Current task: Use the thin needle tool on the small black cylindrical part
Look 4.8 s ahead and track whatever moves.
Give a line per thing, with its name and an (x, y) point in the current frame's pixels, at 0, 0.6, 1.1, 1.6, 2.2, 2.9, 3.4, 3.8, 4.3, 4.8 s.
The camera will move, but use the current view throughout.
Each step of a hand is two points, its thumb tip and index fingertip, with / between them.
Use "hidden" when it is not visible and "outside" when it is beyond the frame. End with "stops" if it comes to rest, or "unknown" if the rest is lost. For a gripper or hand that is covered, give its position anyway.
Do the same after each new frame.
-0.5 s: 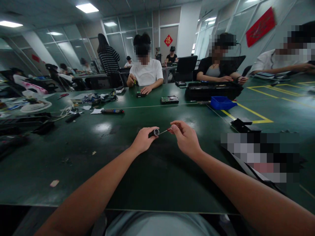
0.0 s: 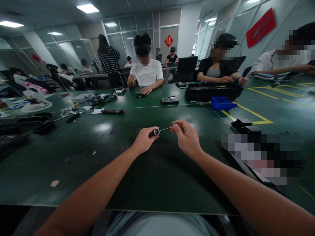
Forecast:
right hand: (174, 124)/(171, 124) (169, 127)/(175, 134) (171, 127)/(168, 130) (173, 126)/(170, 131) (172, 126)/(171, 127) (179, 120)/(177, 125) (177, 122)/(175, 125) (170, 126)/(175, 133) (172, 127)/(169, 131) (174, 126)/(170, 126)

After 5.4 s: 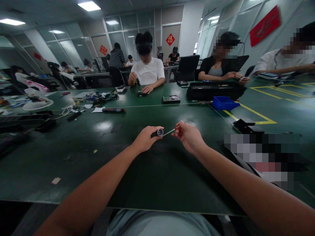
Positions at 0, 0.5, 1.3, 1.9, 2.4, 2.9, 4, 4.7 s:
thin needle tool with red handle: (173, 130) (172, 127) (170, 131) (172, 130) (171, 128) (174, 126) (176, 122) (176, 124)
small black cylindrical part: (158, 133) (158, 133) (157, 133) (157, 134) (156, 132) (157, 132) (172, 137) (124, 133)
left hand: (161, 137)/(164, 129) (161, 137)/(162, 127) (161, 138)/(161, 129) (161, 138)/(162, 129) (161, 136)/(162, 128) (161, 136)/(161, 127) (174, 139)/(173, 139) (131, 125)/(130, 127)
right hand: (179, 120)/(177, 125) (179, 120)/(176, 123) (174, 125)/(172, 130) (177, 124)/(174, 125) (180, 119)/(177, 124) (184, 118)/(181, 122) (187, 117)/(184, 119) (185, 118)/(181, 120)

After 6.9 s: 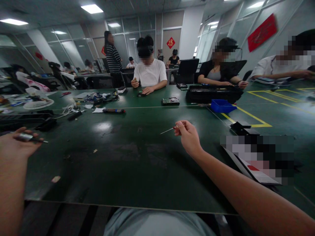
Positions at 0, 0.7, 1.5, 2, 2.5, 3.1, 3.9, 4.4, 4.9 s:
thin needle tool with red handle: (171, 129) (171, 129) (169, 131) (167, 130) (166, 131) (165, 132) (166, 132) stops
small black cylindrical part: (27, 138) (133, 123) (154, 136) stops
left hand: (21, 135)/(26, 132) (134, 119)/(137, 113) (156, 139)/(159, 133) (156, 137)/(158, 129) stops
right hand: (178, 122)/(175, 125) (178, 122)/(175, 125) (175, 123)/(172, 126) (173, 125)/(171, 126) (169, 126)/(173, 135) (168, 130)/(169, 132) (170, 130)/(165, 128) (168, 132)/(164, 131) (168, 130)/(165, 132)

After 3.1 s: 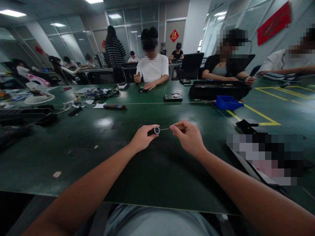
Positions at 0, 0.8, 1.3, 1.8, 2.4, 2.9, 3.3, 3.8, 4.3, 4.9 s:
right hand: (171, 127)/(172, 129) (173, 127)/(168, 125) (171, 129)/(167, 128) (171, 127)/(168, 129) (171, 127)/(169, 127) (172, 127)/(171, 124) (178, 120)/(175, 124) (178, 120)/(177, 123) (172, 123)/(174, 131) (174, 125)/(172, 125)

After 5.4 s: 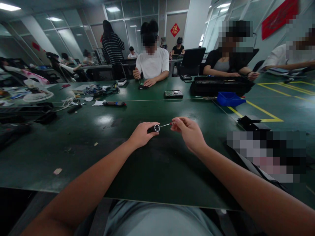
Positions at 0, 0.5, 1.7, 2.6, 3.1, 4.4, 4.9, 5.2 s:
right hand: (175, 119)/(172, 121) (180, 114)/(178, 119) (176, 120)/(173, 122) (179, 116)/(177, 119) (177, 118)/(175, 120) (176, 119)/(174, 120) (183, 115)/(180, 119) (179, 117)/(176, 120)

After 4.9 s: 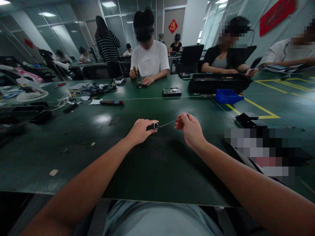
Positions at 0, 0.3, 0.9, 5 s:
small black cylindrical part: (154, 127) (154, 128) (151, 121) hidden
left hand: (156, 130)/(159, 122) (157, 132)/(159, 123) (155, 125)/(155, 118) (73, 116)/(72, 111)
right hand: (181, 112)/(178, 117) (176, 115)/(174, 118) (174, 117)/(173, 121) (171, 119)/(169, 122)

